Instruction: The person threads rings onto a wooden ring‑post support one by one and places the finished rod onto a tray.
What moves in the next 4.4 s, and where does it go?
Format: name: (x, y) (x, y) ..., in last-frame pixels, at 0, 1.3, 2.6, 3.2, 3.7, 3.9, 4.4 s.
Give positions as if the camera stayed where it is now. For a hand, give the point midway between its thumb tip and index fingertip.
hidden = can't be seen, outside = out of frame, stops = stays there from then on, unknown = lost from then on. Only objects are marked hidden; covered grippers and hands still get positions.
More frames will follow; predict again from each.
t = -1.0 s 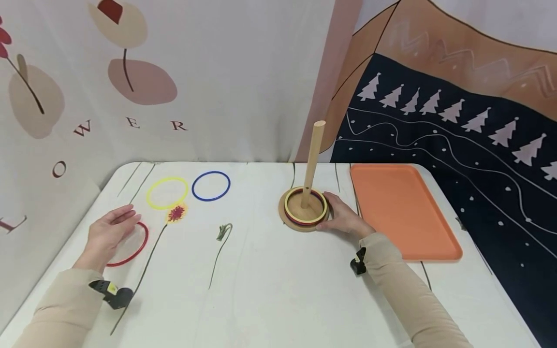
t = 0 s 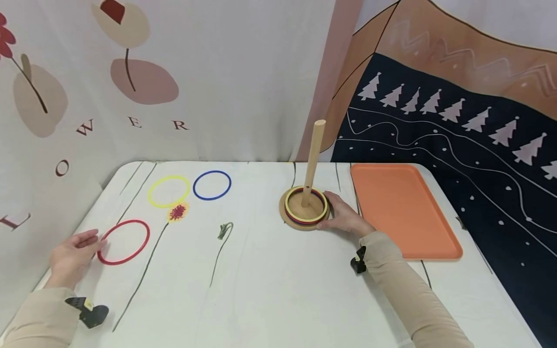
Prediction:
red plastic ring: (124, 242) (139, 227) (288, 140) (308, 151) (304, 191) (306, 196) (306, 202)
left hand: (92, 237) (115, 234) (255, 139) (276, 149) (276, 185) (278, 190) (281, 192)

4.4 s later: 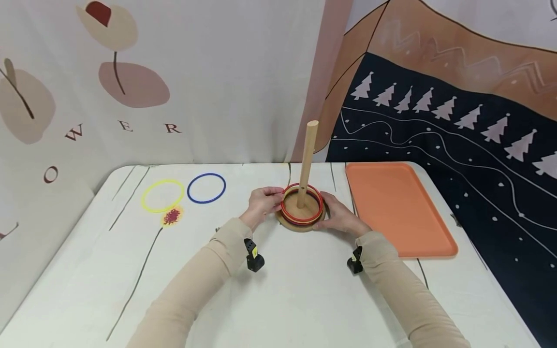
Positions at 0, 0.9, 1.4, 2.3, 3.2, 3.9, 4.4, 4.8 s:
left hand: (276, 194) (277, 196) (266, 191) (183, 190) (130, 203) (133, 204) stops

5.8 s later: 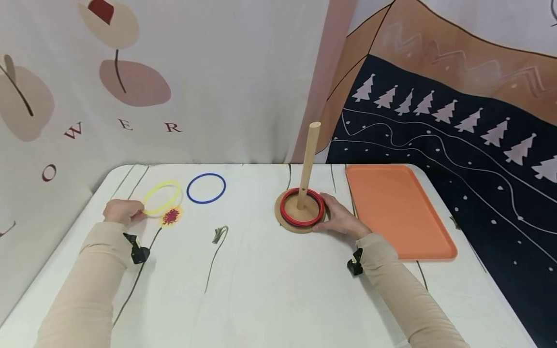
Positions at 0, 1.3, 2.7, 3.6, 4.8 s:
yellow plastic ring: (162, 198) (187, 172) (305, 150) (303, 202) (303, 205)
left hand: (132, 211) (161, 177) (271, 148) (277, 195) (276, 196)

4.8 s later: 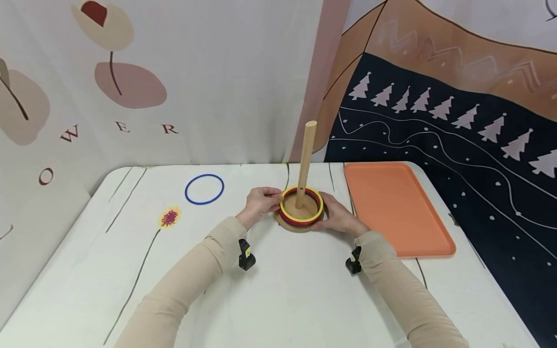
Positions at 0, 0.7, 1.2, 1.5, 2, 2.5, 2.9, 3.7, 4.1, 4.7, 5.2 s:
blue plastic ring: (205, 189) (205, 189) (205, 189) (205, 189) (205, 189) (205, 189) (204, 189) (205, 192) (204, 193) (206, 195) (224, 172)
left hand: (274, 195) (251, 189) (206, 187) (183, 187) (169, 192) (175, 190) (176, 192) (177, 195) (175, 196) (178, 197) (196, 175)

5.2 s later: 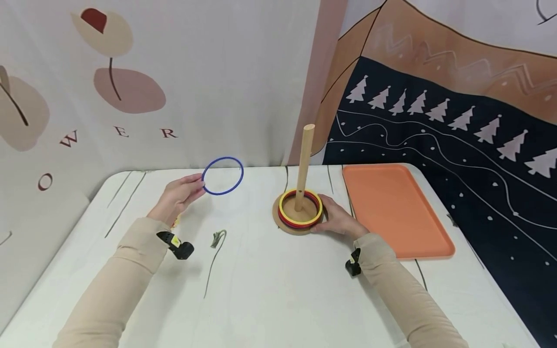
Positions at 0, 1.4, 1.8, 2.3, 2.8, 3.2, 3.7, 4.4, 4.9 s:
blue plastic ring: (223, 176) (301, 143) (299, 179) (301, 202) stops
left hand: (195, 179) (266, 145) (269, 176) (274, 193) (274, 194) (274, 196) (274, 196) (273, 196) (274, 183)

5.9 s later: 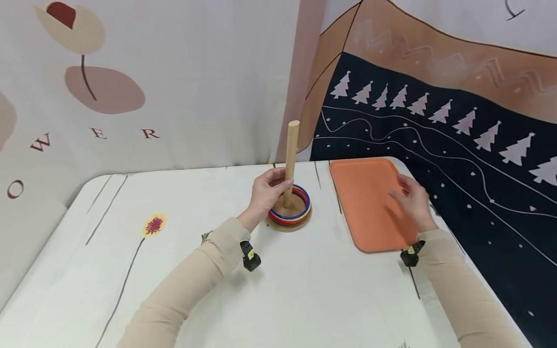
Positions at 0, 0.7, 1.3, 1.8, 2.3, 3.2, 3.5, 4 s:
red plastic ring: (289, 207) (289, 207) (289, 207) (286, 205) (278, 200) (273, 204) (269, 206) (265, 208)
yellow plastic ring: (290, 204) (290, 204) (290, 204) (287, 202) (279, 197) (274, 201) (269, 204) (266, 205)
blue plastic ring: (289, 201) (289, 201) (289, 201) (286, 199) (279, 194) (273, 198) (269, 201) (265, 202)
wooden ring post with round base: (289, 190) (289, 190) (289, 190) (285, 187) (277, 183) (271, 186) (267, 190) (264, 193)
orange rectangular tray: (380, 203) (381, 203) (380, 204) (372, 206) (330, 211) (271, 218) (265, 218) (264, 218)
left hand: (283, 175) (283, 175) (283, 175) (280, 171) (270, 165) (265, 169) (262, 171) (258, 175)
right hand: (386, 184) (408, 197) (409, 202) (401, 206) (358, 210) (302, 214) (296, 214) (294, 214)

